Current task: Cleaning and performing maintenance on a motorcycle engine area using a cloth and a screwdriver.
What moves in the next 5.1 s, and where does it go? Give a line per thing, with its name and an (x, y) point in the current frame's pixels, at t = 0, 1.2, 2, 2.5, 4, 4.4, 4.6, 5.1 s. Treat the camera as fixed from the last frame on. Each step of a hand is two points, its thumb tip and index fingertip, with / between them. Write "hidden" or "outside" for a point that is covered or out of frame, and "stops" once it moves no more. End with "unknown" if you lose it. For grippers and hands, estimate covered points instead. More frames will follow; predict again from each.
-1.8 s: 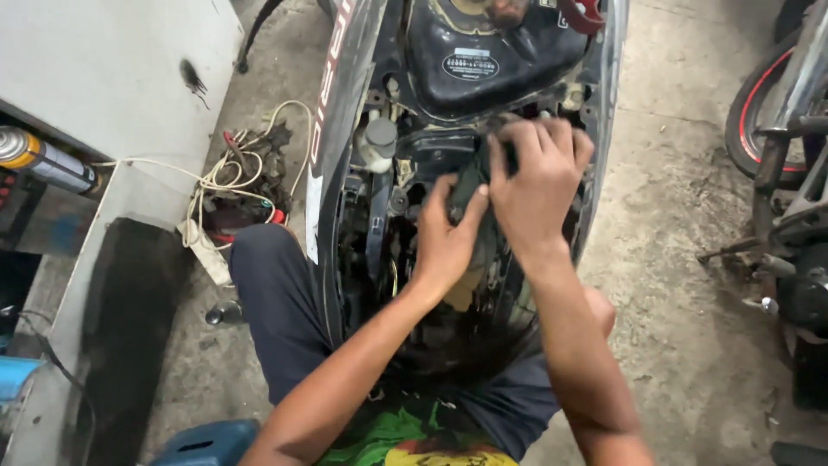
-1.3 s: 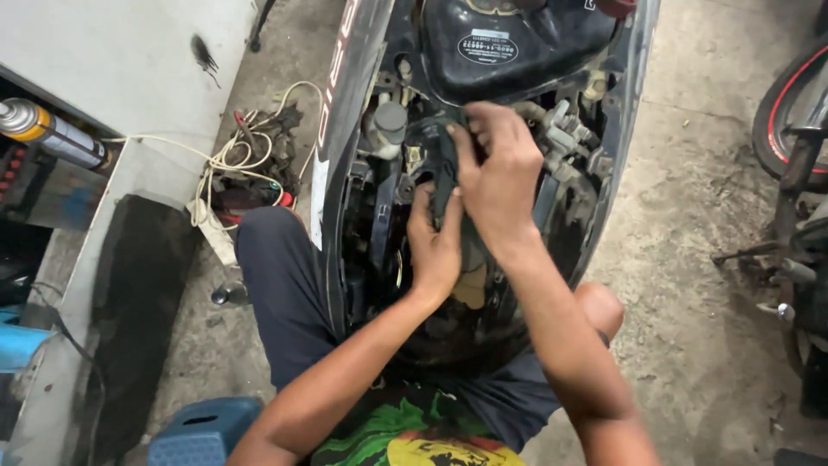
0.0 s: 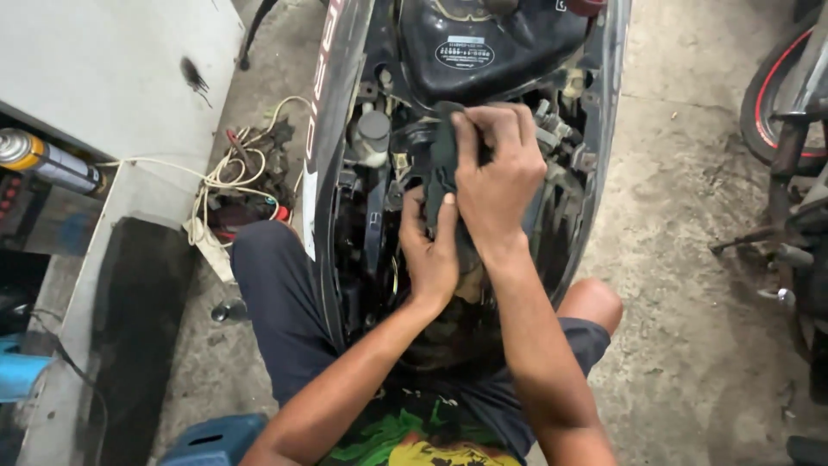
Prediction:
dark green cloth rag: (448, 175) (455, 218) (548, 183) (546, 198) (485, 210) (402, 156) (430, 187) (474, 211)
left hand: (446, 194)/(446, 196) (445, 177)/(456, 177) (528, 178)/(526, 175) (523, 181)/(532, 171) (450, 192)/(444, 182) (377, 189)/(367, 172) (409, 208)/(400, 196) (450, 252)/(446, 232)
right hand: (454, 112)/(465, 119) (446, 198)/(456, 159) (555, 160)/(572, 165) (555, 178)/(569, 177) (476, 182)/(505, 177) (378, 122)/(414, 140) (420, 162)/(448, 167) (480, 197)/(490, 187)

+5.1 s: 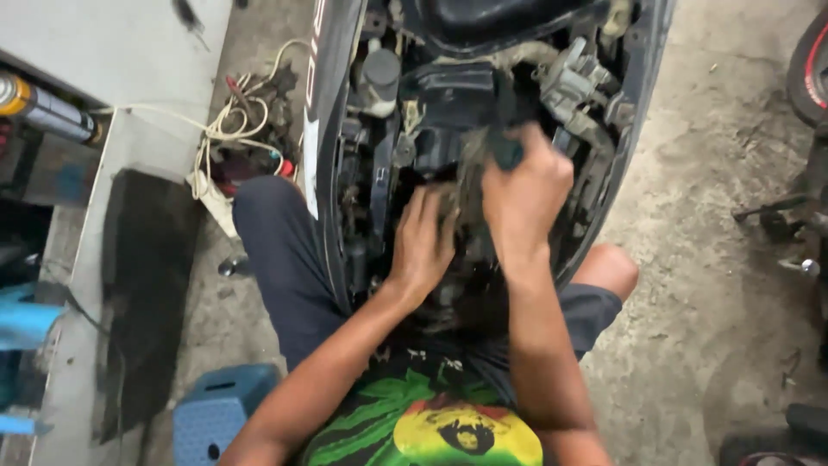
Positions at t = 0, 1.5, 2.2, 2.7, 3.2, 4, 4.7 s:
dark green cloth rag: (486, 166) (515, 158) (496, 262) (508, 281) (505, 279) (502, 292) (502, 295)
left hand: (458, 211)/(455, 188) (421, 250)/(435, 238) (433, 202)/(436, 182) (468, 124)/(479, 91) (492, 101)/(491, 81) (498, 110)/(505, 98) (491, 110)/(493, 107)
right hand: (494, 150)/(506, 138) (455, 143)/(469, 143) (547, 268)/(529, 252) (546, 267)/(524, 291) (547, 259)/(525, 288) (542, 264)/(522, 297) (553, 274)/(528, 304)

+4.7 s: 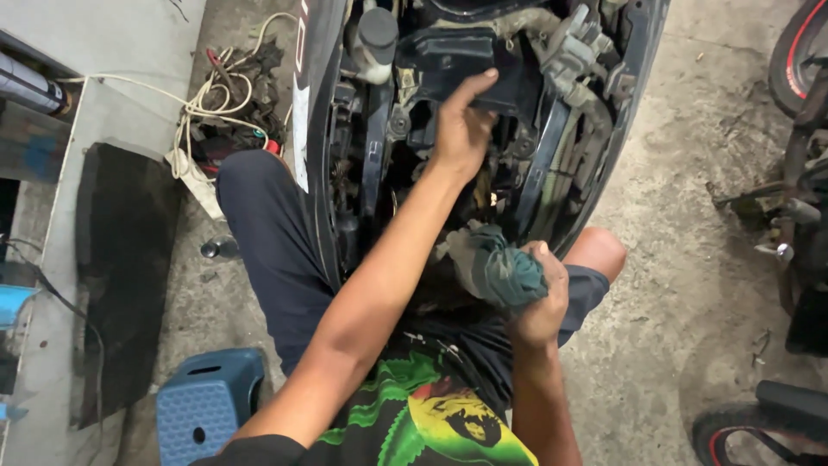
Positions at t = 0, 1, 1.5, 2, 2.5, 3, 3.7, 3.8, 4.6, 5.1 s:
dark green cloth rag: (495, 268) (537, 210) (516, 177) (441, 175) (425, 231) (405, 233) stops
orange-handled screwdriver: hidden hidden outside outside (514, 46) (483, 203) (466, 156) (464, 155) (493, 186) (472, 168)
left hand: (487, 81)/(489, 77) (494, 83)/(488, 72) (481, 76)/(481, 87) (472, 186)/(473, 169) (450, 235)/(438, 212) (417, 232)/(407, 211) (432, 225)/(399, 220) (431, 223)/(401, 214) (427, 224)/(397, 214) (438, 216)/(392, 219)
right hand: (547, 247)/(521, 277) (601, 182)/(576, 198) (585, 125)/(555, 129) outside (511, 110)/(509, 100) (494, 197)/(466, 208) (484, 141)/(454, 156) (476, 137)/(448, 154) (511, 166)/(482, 177) (476, 137)/(456, 157)

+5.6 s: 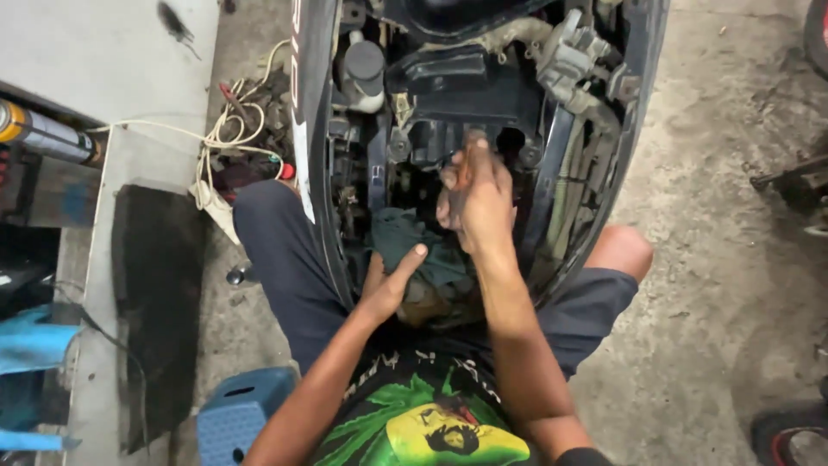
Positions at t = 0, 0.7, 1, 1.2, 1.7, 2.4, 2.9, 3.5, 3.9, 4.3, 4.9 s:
orange-handled screwdriver: (471, 158) (496, 171) (427, 169) (463, 191) (445, 153) (475, 213) (479, 187) (493, 175) (489, 217) (486, 187) (472, 201)
left hand: (430, 242)/(419, 231) (441, 237)/(408, 228) (432, 254)/(430, 242) (430, 254)/(427, 248) (432, 260)/(432, 245) (437, 260)/(432, 250) (434, 250)/(431, 270) (441, 252)/(427, 251) (439, 249)/(431, 254) (431, 248)/(425, 279) (430, 254)/(429, 274)
right hand: (484, 145)/(459, 163) (504, 151)/(480, 168) (441, 155)/(424, 180) (476, 165)/(455, 183) (447, 144)/(428, 162) (484, 198)/(458, 214) (496, 169)/(468, 181) (504, 158)/(477, 167) (502, 204)/(473, 213) (508, 174)/(480, 181) (480, 188)/(458, 204)

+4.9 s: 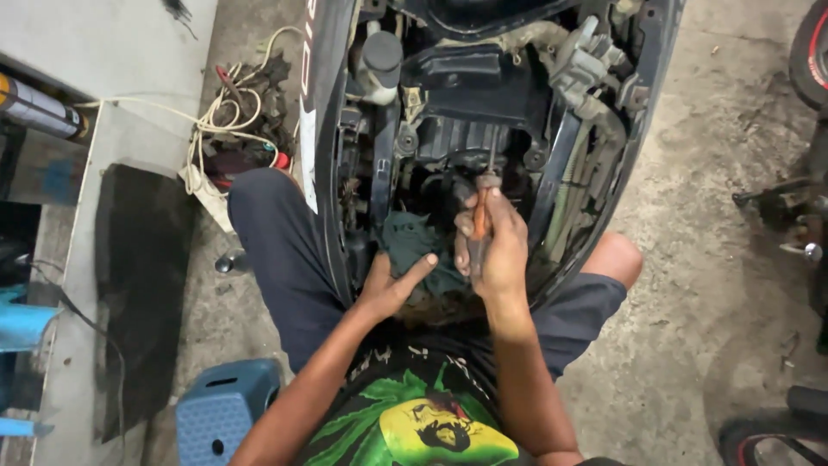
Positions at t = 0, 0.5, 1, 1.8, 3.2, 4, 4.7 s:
orange-handled screwdriver: (484, 202) (465, 207) (450, 176) (450, 204) (441, 172) (470, 199) (471, 225)
left hand: (436, 253)/(434, 272) (442, 249)/(440, 255) (440, 254)/(439, 254) (440, 257)/(435, 258) (438, 248)/(435, 271) (435, 263)/(437, 254) (438, 260)/(437, 266)
right hand: (493, 189)/(469, 204) (470, 190)/(450, 208) (455, 160)/(435, 181) (455, 181)/(436, 202) (444, 155)/(427, 176) (481, 183)/(454, 201) (482, 208)/(447, 217)

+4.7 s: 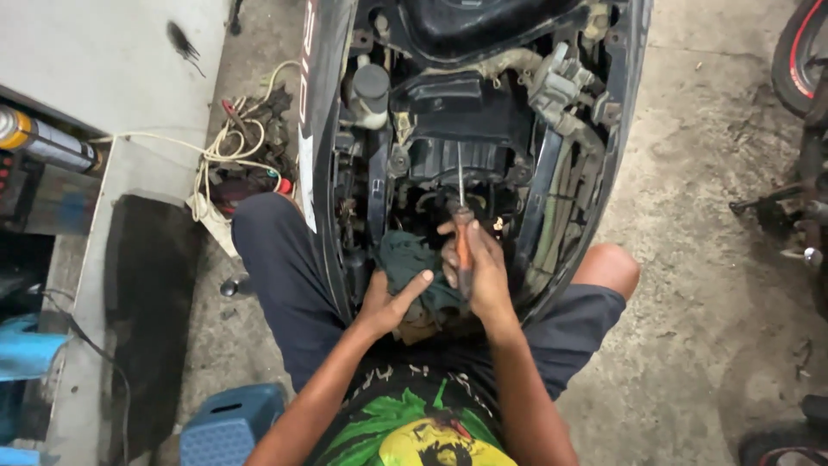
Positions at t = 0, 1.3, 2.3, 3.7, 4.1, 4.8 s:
orange-handled screwdriver: (463, 233) (461, 197) (474, 190) (447, 218) (471, 216) (479, 212)
left hand: (433, 267)/(433, 274) (429, 270)/(432, 264) (429, 268)/(431, 281) (431, 263)/(430, 283) (429, 268)/(426, 289) (430, 264)/(433, 270)
right hand: (473, 216)/(440, 226) (470, 176)/(445, 196) (487, 179)/(461, 189) (449, 200)/(430, 218) (478, 201)/(455, 218) (485, 193)/(461, 209)

